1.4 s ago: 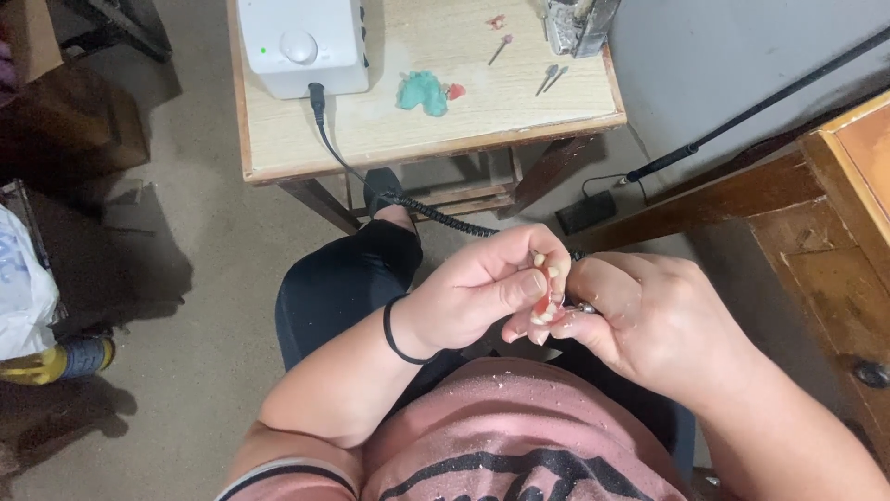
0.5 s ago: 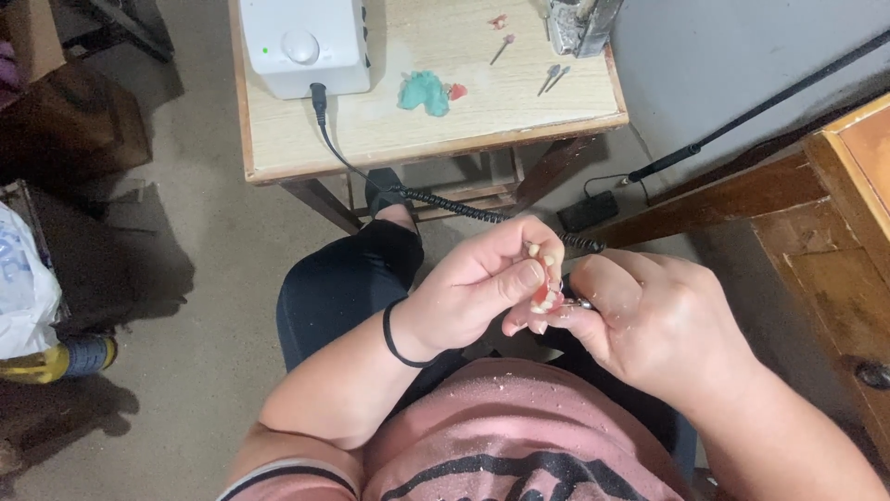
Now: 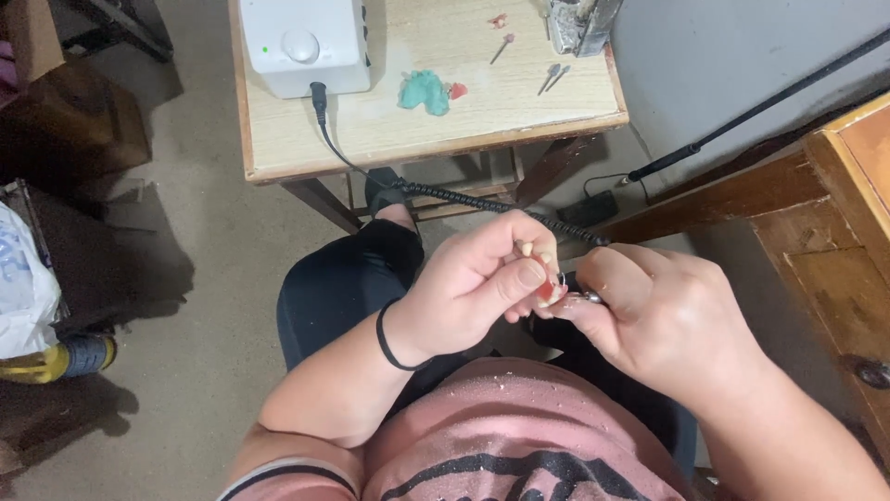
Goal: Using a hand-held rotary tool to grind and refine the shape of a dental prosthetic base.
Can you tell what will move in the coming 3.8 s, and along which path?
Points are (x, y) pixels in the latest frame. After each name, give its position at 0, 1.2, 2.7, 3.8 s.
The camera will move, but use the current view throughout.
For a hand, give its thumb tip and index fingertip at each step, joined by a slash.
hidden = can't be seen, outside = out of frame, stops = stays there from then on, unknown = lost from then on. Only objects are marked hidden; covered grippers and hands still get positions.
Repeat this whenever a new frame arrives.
rotary handpiece with coiled cord: (591, 296) (586, 295) (569, 306) (566, 308)
left hand: (539, 264)/(547, 274) (541, 285)/(536, 283) (535, 306)/(518, 333) (535, 303)/(513, 336)
right hand: (555, 296)/(602, 294) (550, 307)/(605, 289) (557, 324)/(553, 318) (556, 324)/(549, 329)

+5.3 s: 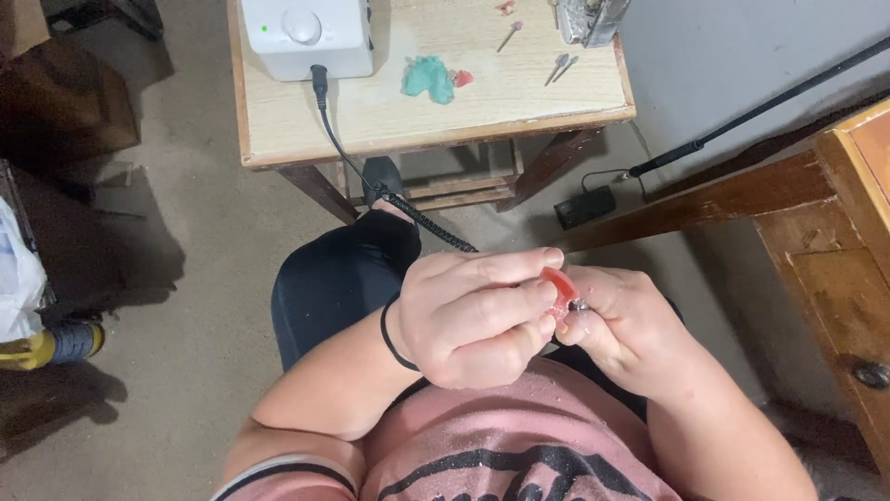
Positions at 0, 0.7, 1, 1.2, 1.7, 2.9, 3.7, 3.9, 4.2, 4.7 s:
left hand: (549, 309)/(529, 335) (547, 309)/(526, 335) (547, 304)/(538, 321) (544, 300)/(547, 298) (544, 306)/(538, 314) (546, 298)/(547, 293) (546, 299)/(545, 301) (542, 299)/(546, 293) (546, 300)/(548, 291) (546, 292)/(551, 283)
right hand: (569, 328)/(552, 324) (564, 328)/(563, 329) (561, 320)/(559, 315) (561, 322)/(560, 320) (558, 321)/(563, 316) (559, 323)/(561, 306) (556, 324)/(572, 316) (553, 321)/(574, 319) (553, 321)/(577, 319) (556, 320)/(569, 312)

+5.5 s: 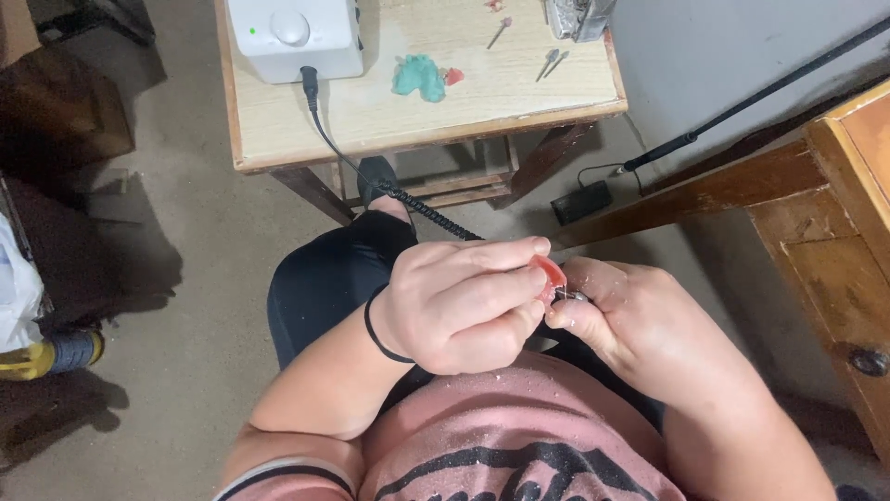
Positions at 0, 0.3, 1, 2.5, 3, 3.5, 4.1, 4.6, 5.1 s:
pink partial denture: (551, 278) (550, 280) (544, 288) (564, 267) (562, 279) (566, 297) (573, 301) (530, 312) (533, 330)
rotary handpiece with coiled cord: (576, 296) (574, 297) (620, 305) (633, 288) (636, 300) (648, 314) (643, 321) (605, 308) (563, 325)
left hand: (532, 286)/(540, 277) (535, 292)/(539, 283) (547, 305)/(515, 310) (551, 272)/(562, 229) (552, 282)/(568, 245) (547, 286)/(550, 280) (545, 287)/(564, 288) (526, 290)/(536, 292) (535, 313)/(542, 315)
right hand: (550, 314)/(562, 305) (549, 315)/(555, 304) (569, 306)/(597, 310) (592, 274)/(569, 271) (578, 301)/(575, 291) (573, 327)/(591, 301) (569, 324)/(587, 297) (563, 329)/(583, 308) (547, 357)/(539, 326)

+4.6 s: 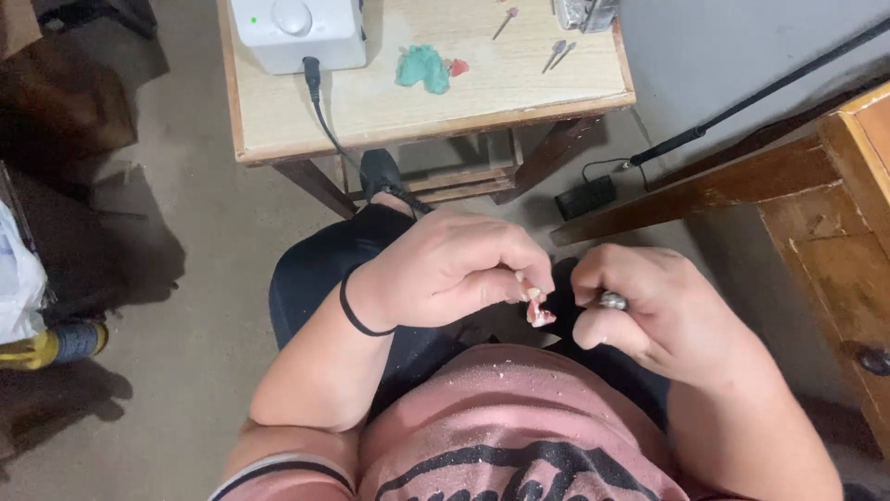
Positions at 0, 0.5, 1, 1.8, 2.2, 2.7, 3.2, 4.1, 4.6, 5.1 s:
pink partial denture: (535, 303) (538, 323) (538, 326) (531, 322) (529, 323) (533, 322) (539, 309) (549, 291) (548, 288) (549, 282)
rotary handpiece with coiled cord: (612, 301) (568, 318) (563, 323) (564, 319) (563, 322) (565, 323) (574, 313) (585, 299) (582, 297) (591, 290)
left hand: (532, 282)/(542, 284) (541, 305)/(547, 307) (545, 312)/(549, 306) (537, 308)/(546, 309) (540, 308)/(547, 314) (542, 307)/(552, 314) (546, 297)/(553, 301) (548, 276)/(557, 279) (548, 278)/(557, 278) (548, 269)/(557, 268)
right hand: (569, 321)/(589, 300) (552, 349)/(544, 318) (553, 353)/(545, 320) (538, 349)/(555, 301) (537, 357)/(546, 309) (539, 355)/(549, 306) (545, 344)/(550, 305) (559, 327)/(563, 295) (558, 323)/(561, 303) (559, 310)/(577, 293)

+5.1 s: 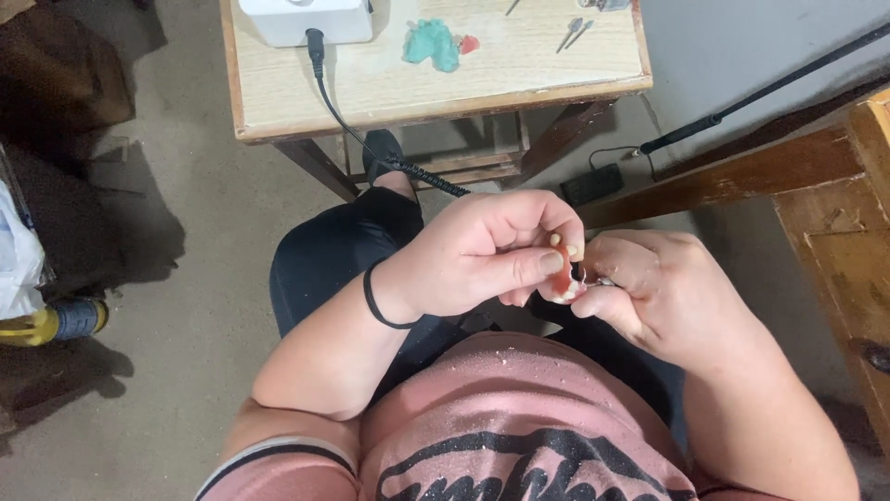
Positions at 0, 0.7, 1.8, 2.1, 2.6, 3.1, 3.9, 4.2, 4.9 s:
pink partial denture: (563, 273) (554, 259) (560, 260) (560, 259) (558, 257) stops
left hand: (563, 260)/(571, 259) (554, 248)/(561, 247) (559, 246)/(564, 247) (558, 243)/(562, 248) (557, 242)/(562, 246) (554, 239)/(560, 243) (555, 238)/(561, 243) (555, 239)/(566, 244) (554, 234)/(562, 238)
right hand: (571, 302)/(588, 285) (567, 266)/(608, 275) (573, 275)/(626, 275) (574, 274)/(621, 273) (572, 272)/(622, 273) (570, 274)/(615, 274) (571, 277)/(618, 275) (568, 272)/(613, 271) (563, 270)/(613, 267)

